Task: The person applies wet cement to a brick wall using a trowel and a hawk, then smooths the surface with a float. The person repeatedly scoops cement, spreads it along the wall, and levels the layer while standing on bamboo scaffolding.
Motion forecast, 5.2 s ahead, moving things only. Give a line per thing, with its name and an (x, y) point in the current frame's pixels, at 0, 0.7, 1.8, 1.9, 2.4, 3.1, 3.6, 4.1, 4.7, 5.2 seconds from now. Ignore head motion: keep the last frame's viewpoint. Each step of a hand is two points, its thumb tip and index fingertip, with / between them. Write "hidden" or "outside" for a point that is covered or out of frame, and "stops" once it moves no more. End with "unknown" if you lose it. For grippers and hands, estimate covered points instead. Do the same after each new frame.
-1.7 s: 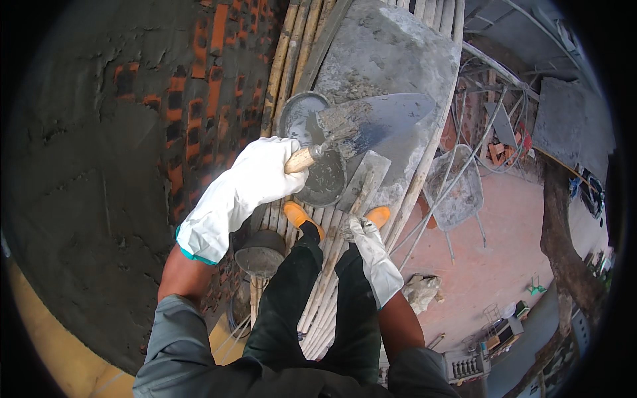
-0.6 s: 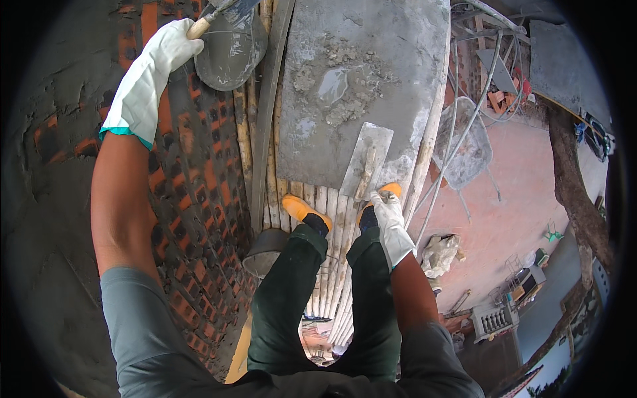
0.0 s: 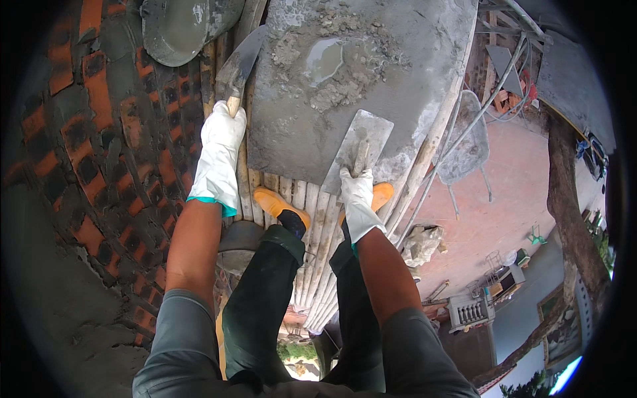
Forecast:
pointed steel trowel with wooden handle: (238, 72) (302, 32) (298, 42) (300, 42) (312, 67) (348, 107) (319, 40) (312, 109) (357, 121) (315, 93)
rectangular grey plastering hawk: (358, 154) (387, 94) (398, 89) (393, 91) (384, 115) (373, 144) (393, 94) (396, 132) (398, 176) (391, 177)
left hand: (243, 107)/(228, 106) (294, 60)/(288, 57) (299, 84)/(293, 81) (301, 82)/(295, 80) (304, 105)/(295, 102) (348, 131)/(339, 131) (313, 74)/(303, 72) (319, 136)/(312, 141) (337, 152)/(328, 146) (306, 129)/(294, 125)
right hand: (342, 169)/(357, 169) (412, 88)/(394, 93) (413, 81)/(400, 95) (407, 77)/(395, 91) (404, 106)/(389, 120) (395, 133)/(383, 133) (413, 80)/(399, 95) (418, 125)/(402, 136) (416, 175)/(401, 165) (410, 176)/(395, 169)

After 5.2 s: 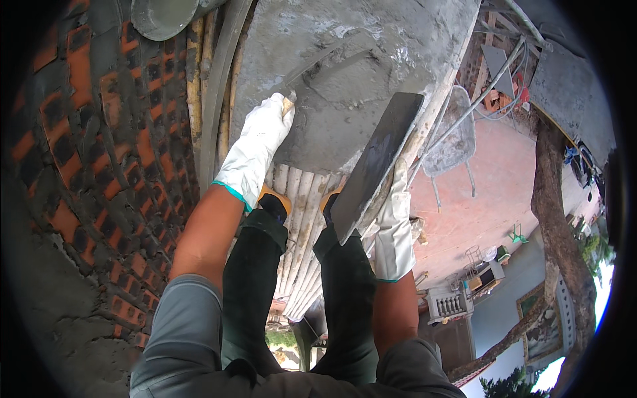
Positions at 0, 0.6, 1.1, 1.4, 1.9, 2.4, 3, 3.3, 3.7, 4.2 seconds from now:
pointed steel trowel with wooden handle: (304, 75) (197, 155) (240, 269) (241, 251) (232, 241) (236, 248) (244, 258) (228, 231) (261, 116) (263, 98)
rectangular grey plastering hawk: (377, 164) (367, 159) (357, 140) (354, 148) (352, 152) (351, 151) (358, 169) (375, 173) (406, 162) (397, 126)
left hand: (291, 110)/(280, 107) (217, 193)/(209, 191) (246, 285)/(250, 290) (244, 251)/(247, 255) (234, 238)/(245, 240) (234, 255)/(248, 252) (239, 262)/(258, 260) (237, 246)/(253, 244) (268, 154)/(261, 152) (280, 124)/(272, 130)
right hand: (397, 165)/(381, 156) (389, 146)/(373, 145) (373, 126)/(365, 129) (373, 127)/(367, 141) (366, 133)/(366, 132) (365, 135)/(364, 136) (373, 152)/(365, 151) (395, 157)/(384, 164) (432, 153)/(416, 154) (420, 119)/(401, 122)

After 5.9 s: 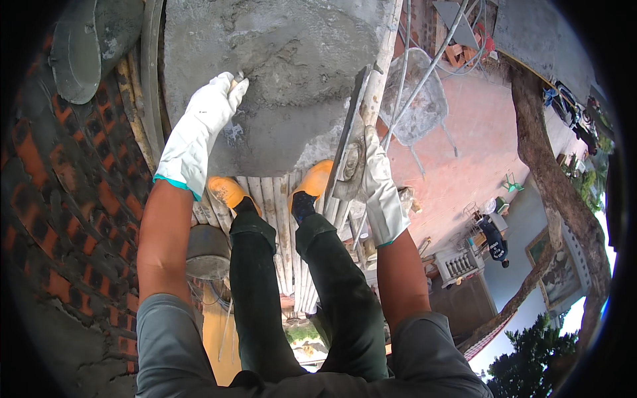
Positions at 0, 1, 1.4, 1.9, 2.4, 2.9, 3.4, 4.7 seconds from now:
pointed steel trowel with wooden handle: (254, 66) (280, 105) (263, 68) (277, 57) (251, 58) (276, 75) (235, 10) (237, 66)
rectangular grey plastering hawk: (349, 137) (306, 135) (343, 150) (363, 130) (290, 97) (300, 83) (354, 99) (317, 92)
left hand: (233, 81)/(237, 83) (277, 127)/(274, 139) (264, 111)/(255, 105) (268, 94)/(257, 89) (237, 90)/(228, 85) (282, 88)/(274, 101) (240, 28)/(234, 24) (247, 86)/(242, 87)
right hand: (369, 134)/(352, 138) (328, 132)/(319, 126) (370, 147)/(353, 138) (390, 124)/(368, 122) (321, 80)/(307, 86) (322, 66)/(310, 73) (379, 89)/(358, 95) (342, 72)/(327, 73)

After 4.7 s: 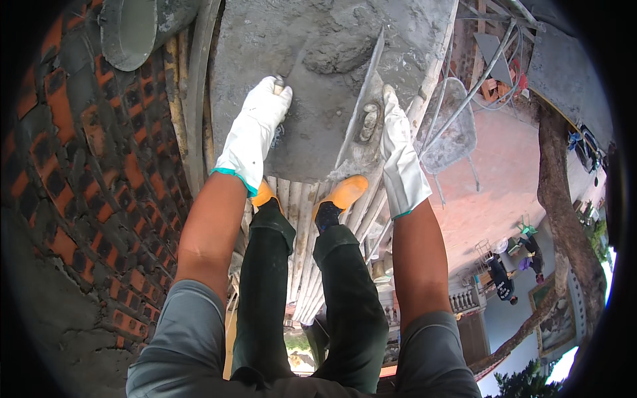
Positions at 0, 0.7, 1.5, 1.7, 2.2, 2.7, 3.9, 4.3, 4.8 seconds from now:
pointed steel trowel with wooden handle: (288, 68) (348, 295) hidden hidden hidden outside outside outside outside
rectangular grey plastering hawk: (362, 107) (435, 186) outside hidden hidden hidden outside outside outside
left hand: (295, 89)/(289, 89) (335, 329)/(307, 304) unknown
right hand: (389, 92)/(374, 91) (431, 190)/(407, 166) outside unknown

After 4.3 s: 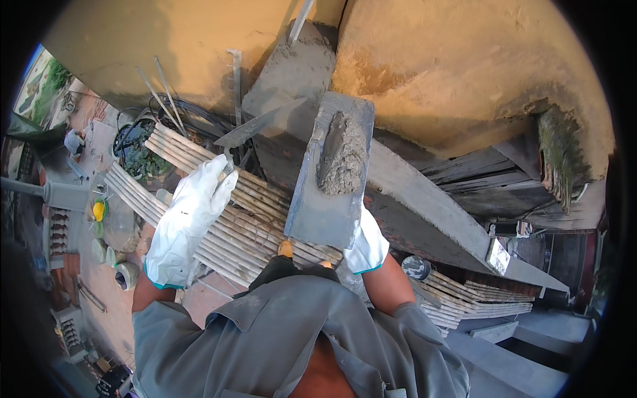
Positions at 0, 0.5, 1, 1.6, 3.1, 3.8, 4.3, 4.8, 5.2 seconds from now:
pointed steel trowel with wooden handle: (244, 133) (282, 122) (273, 56) (289, 103) (261, 85) (283, 125) (310, 147) (375, 156) (385, 167)
rectangular grey plastering hawk: (331, 169) (317, 155) (344, 189) (378, 188) (380, 201) (398, 227) (404, 261) (405, 283) (412, 288)
left hand: (233, 178)/(227, 159) (261, 156)/(256, 148) (261, 69)/(251, 65) (269, 110)/(258, 113) (251, 90)/(240, 93) (261, 125)/(247, 125) (291, 150)/(274, 162) (349, 165)/(345, 153) (359, 176)/(355, 166)
right hand: (332, 178)/(318, 169) (321, 150)/(305, 137) (352, 188)/(333, 179) (383, 208)/(368, 196) (370, 247)/(365, 233) (383, 268)/(378, 256) (391, 295)/(386, 286) (382, 314)/(383, 305) (404, 295)/(406, 279)

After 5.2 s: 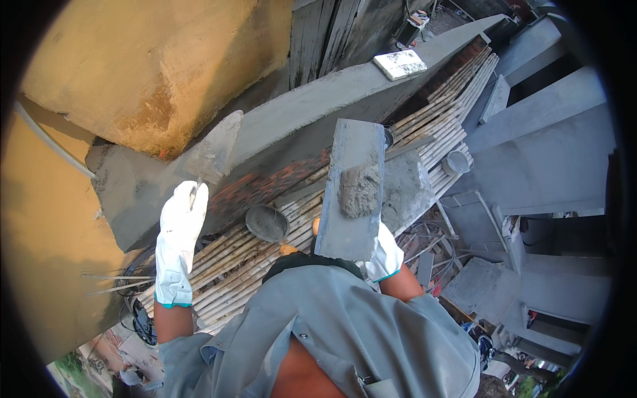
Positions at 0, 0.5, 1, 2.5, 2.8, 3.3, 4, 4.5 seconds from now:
pointed steel trowel with wooden handle: (211, 157) (293, 150) (365, 110) (357, 104) (377, 88) (407, 71) (416, 87) (311, 133)
rectangular grey plastering hawk: (351, 189) (367, 181) (379, 156) (437, 155) (439, 158) (443, 127) (450, 107) (440, 107)
white rectangular float: (400, 65) (400, 65) (400, 65) (400, 65) (400, 65) (434, 59) (426, 51) (426, 51)
left hand: (203, 191)/(196, 186) (278, 189)/(271, 177) (350, 138)/(347, 132) (358, 121)/(353, 132) (382, 100)/(374, 112) (414, 83)/(407, 91) (426, 101)/(417, 109) (322, 145)/(325, 156)
right hand: (353, 203)/(338, 190) (379, 215)/(370, 198) (387, 155)/(370, 150) (446, 186)/(439, 177) (445, 186)/(438, 182) (458, 146)/(447, 142) (460, 127)/(451, 124) (453, 137)/(446, 132)

